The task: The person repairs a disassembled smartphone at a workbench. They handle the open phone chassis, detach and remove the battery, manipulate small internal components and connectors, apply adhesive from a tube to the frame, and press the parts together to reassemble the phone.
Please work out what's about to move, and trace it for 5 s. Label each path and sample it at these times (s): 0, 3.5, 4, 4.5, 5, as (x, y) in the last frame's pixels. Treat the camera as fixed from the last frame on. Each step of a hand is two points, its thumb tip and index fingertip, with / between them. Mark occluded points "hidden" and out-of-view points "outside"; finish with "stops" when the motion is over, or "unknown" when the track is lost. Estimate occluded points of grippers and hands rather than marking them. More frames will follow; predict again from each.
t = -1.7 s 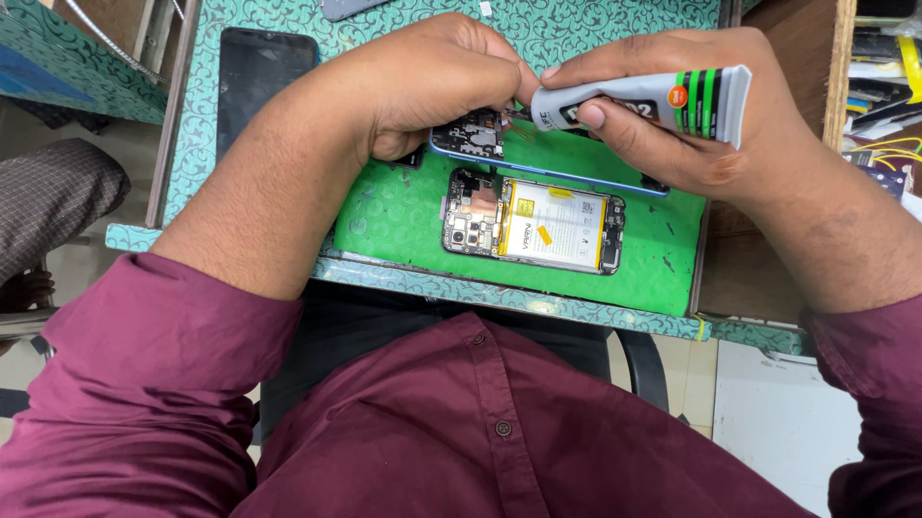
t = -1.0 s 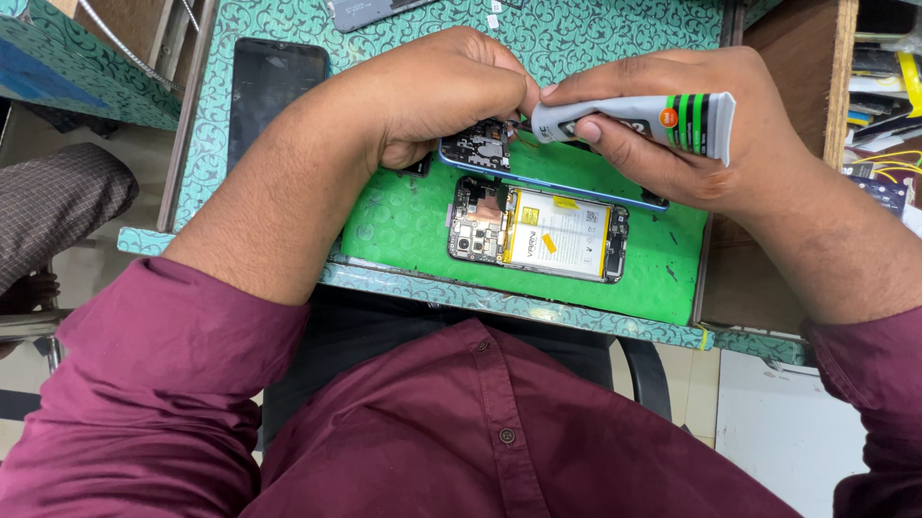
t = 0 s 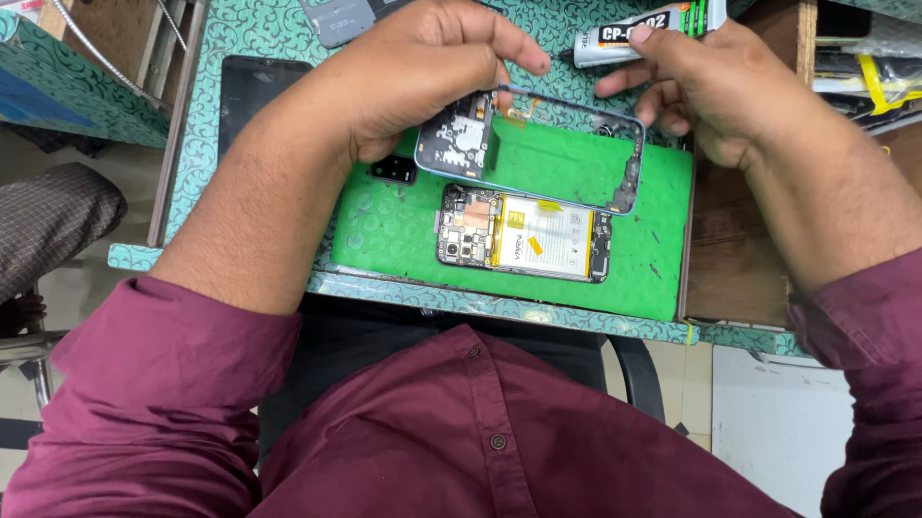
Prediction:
adhesive tube: (645, 32) hidden hidden (627, 195) (627, 195)
blue phone frame: (530, 148) hidden hidden (574, 217) (620, 342)
right hand: (639, 37)/(628, 48) outside (668, 367)/(693, 354) (848, 342)/(762, 373) (792, 375)/(599, 347)

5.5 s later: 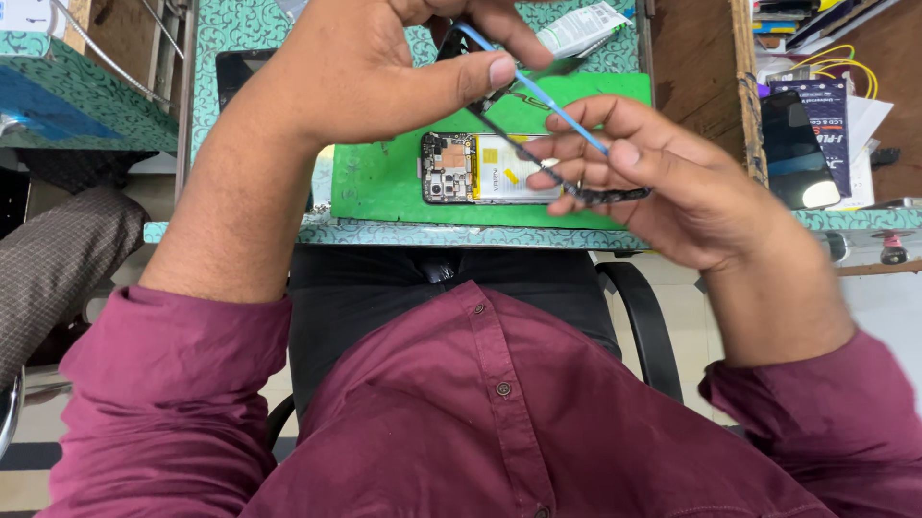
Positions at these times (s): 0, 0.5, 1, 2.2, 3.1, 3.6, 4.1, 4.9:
blue phone frame: (545, 122) (497, 140) (492, 162) (494, 160) (493, 161) (491, 163) (484, 164) (481, 159)
open phone chassis with battery: (501, 168) (501, 168) (501, 168) (497, 168) (494, 171) (489, 169) (480, 166) (472, 166)
left hand: (499, 72)/(528, 32) (432, 176)/(439, 29) (445, 219)/(489, 112) (450, 214)/(452, 140) (451, 220)/(452, 147) (463, 214)/(436, 159) (433, 178)/(432, 147) (436, 169)/(448, 116)
right hand: (627, 149)/(562, 127) (550, 193)/(542, 121) (547, 212)/(520, 157) (503, 243)/(484, 186) (497, 239)/(482, 178) (499, 220)/(480, 175) (490, 221)/(471, 173) (482, 217)/(460, 164)

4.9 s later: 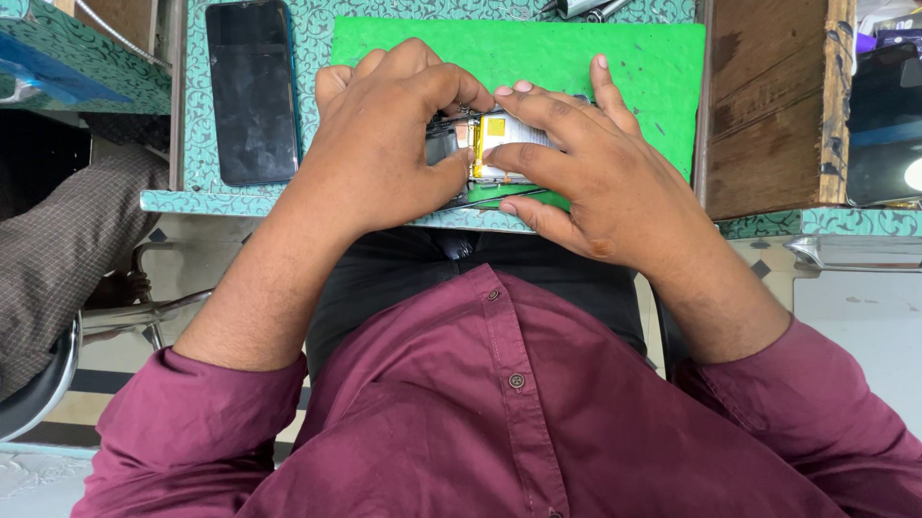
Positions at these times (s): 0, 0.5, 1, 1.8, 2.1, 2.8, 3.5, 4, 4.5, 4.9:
blue phone frame: (511, 155) (509, 152) (508, 150) (464, 154) (474, 151) (474, 147) (478, 149) (483, 185) (466, 176) (473, 175)
open phone chassis with battery: (510, 145) (511, 140) (510, 138) (464, 137) (473, 137) (474, 144) (479, 146) (484, 183) (466, 175) (473, 176)
left hand: (465, 163)/(480, 110) (461, 159)/(469, 92) (466, 159)/(470, 94) (438, 198)/(445, 174) (435, 206)/(453, 128) (416, 206)/(397, 26) (415, 204)/(446, 19) (413, 207)/(410, 31) (438, 208)/(450, 164) (442, 205)/(458, 171)
right hand: (510, 214)/(489, 160) (511, 212)/(491, 160) (513, 209)/(496, 153) (496, 205)/(487, 123) (502, 201)/(494, 118) (513, 197)/(506, 121) (527, 208)/(507, 104) (526, 229)/(515, 144) (506, 202)/(499, 135) (514, 208)/(505, 152)

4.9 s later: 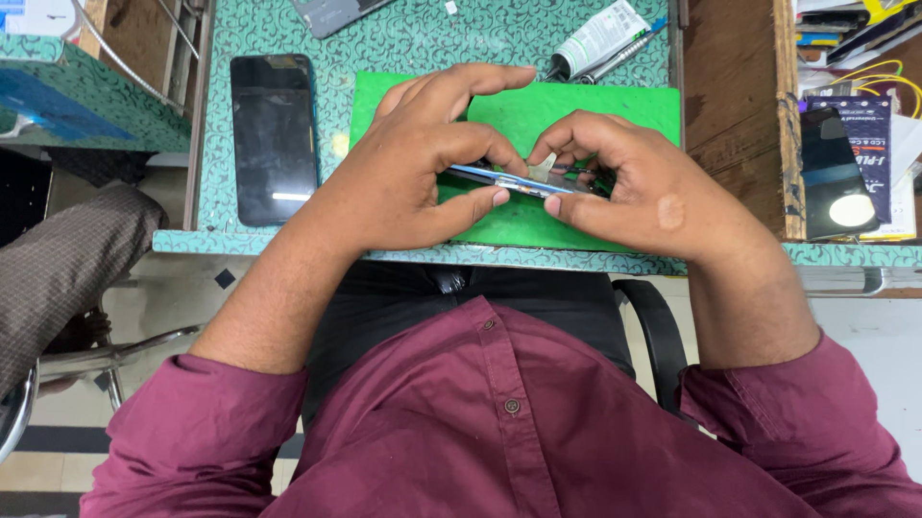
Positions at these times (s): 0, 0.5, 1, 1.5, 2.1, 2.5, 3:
blue phone frame: (524, 178) (527, 183) (528, 185) (527, 179) (534, 171) (532, 160) (530, 153)
left hand: (501, 203)/(519, 173) (499, 196)/(509, 173) (499, 195)/(510, 172) (498, 184)/(502, 164) (504, 183)/(507, 153) (508, 178)/(511, 146) (504, 168)/(506, 117)
right hand: (556, 209)/(547, 161) (548, 214)/(539, 168) (551, 213)/(547, 180) (549, 204)/(542, 176) (557, 193)/(556, 170) (565, 180)/(558, 163) (561, 176)/(561, 160)

